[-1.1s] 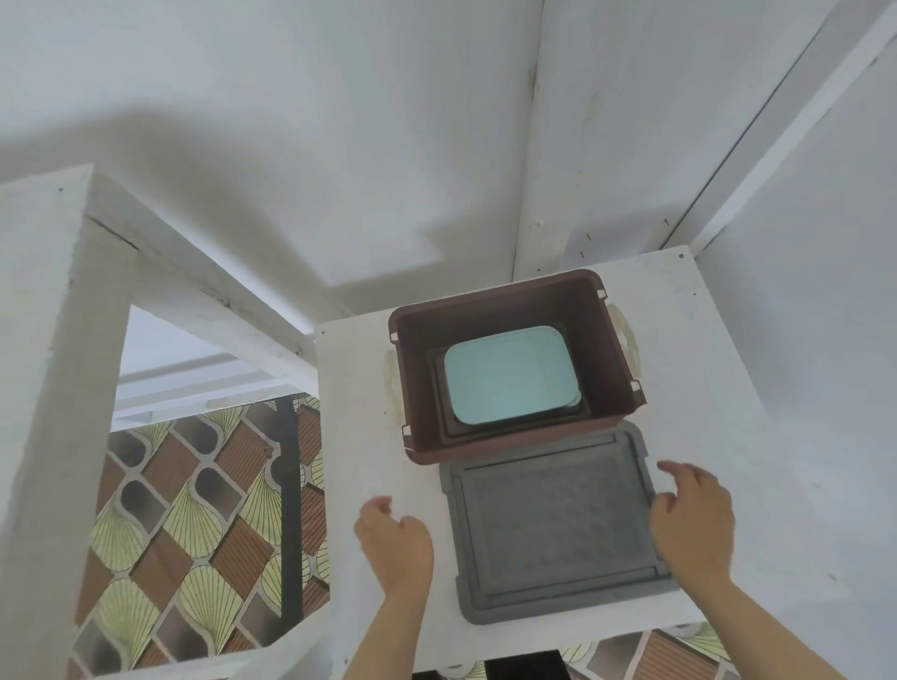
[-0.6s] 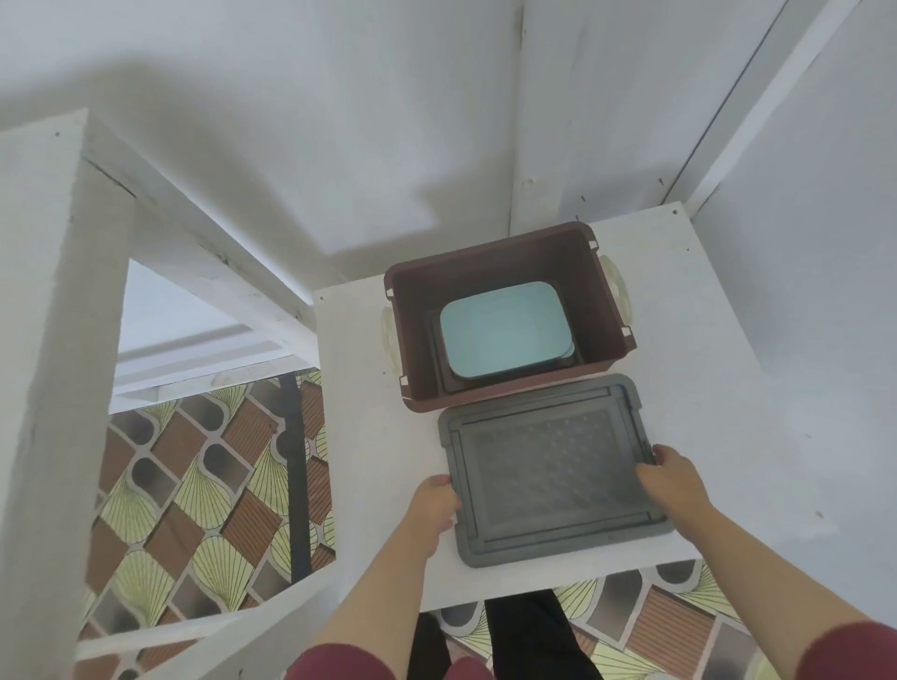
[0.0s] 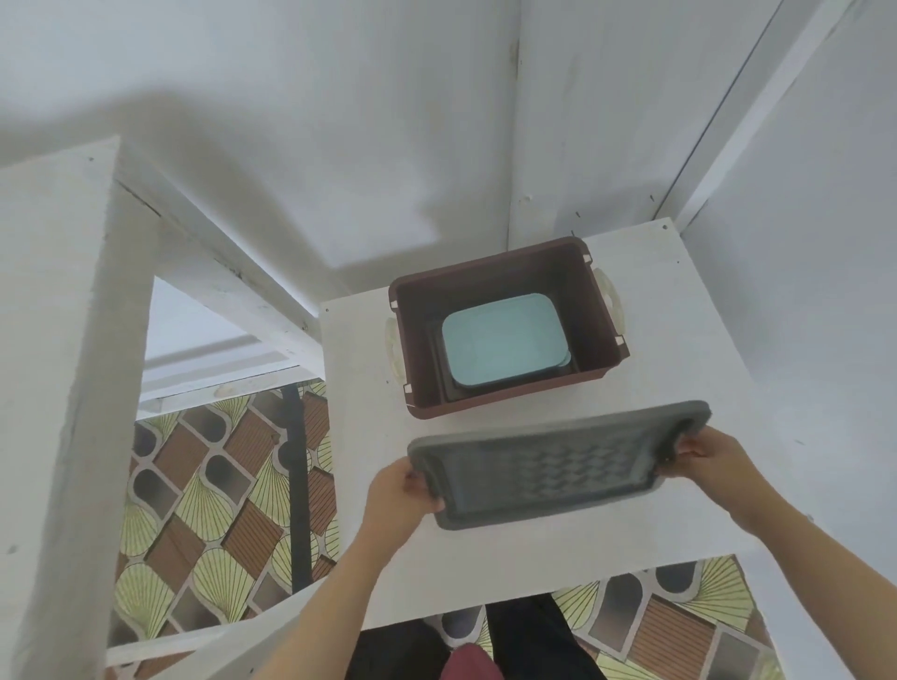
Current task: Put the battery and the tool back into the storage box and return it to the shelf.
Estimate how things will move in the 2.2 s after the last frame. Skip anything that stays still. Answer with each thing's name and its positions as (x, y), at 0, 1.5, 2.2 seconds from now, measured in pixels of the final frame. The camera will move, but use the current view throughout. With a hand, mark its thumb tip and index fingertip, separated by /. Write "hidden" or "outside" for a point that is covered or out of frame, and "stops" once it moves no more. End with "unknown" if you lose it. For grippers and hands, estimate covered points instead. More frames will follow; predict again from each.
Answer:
gray plastic box lid: (555, 467) (504, 322) (497, 321)
left hand: (436, 505)/(436, 487) (399, 352)/(397, 374) (450, 339)/(417, 359)
right hand: (663, 472)/(660, 454) (608, 299)/(612, 294) (586, 336)/(606, 326)

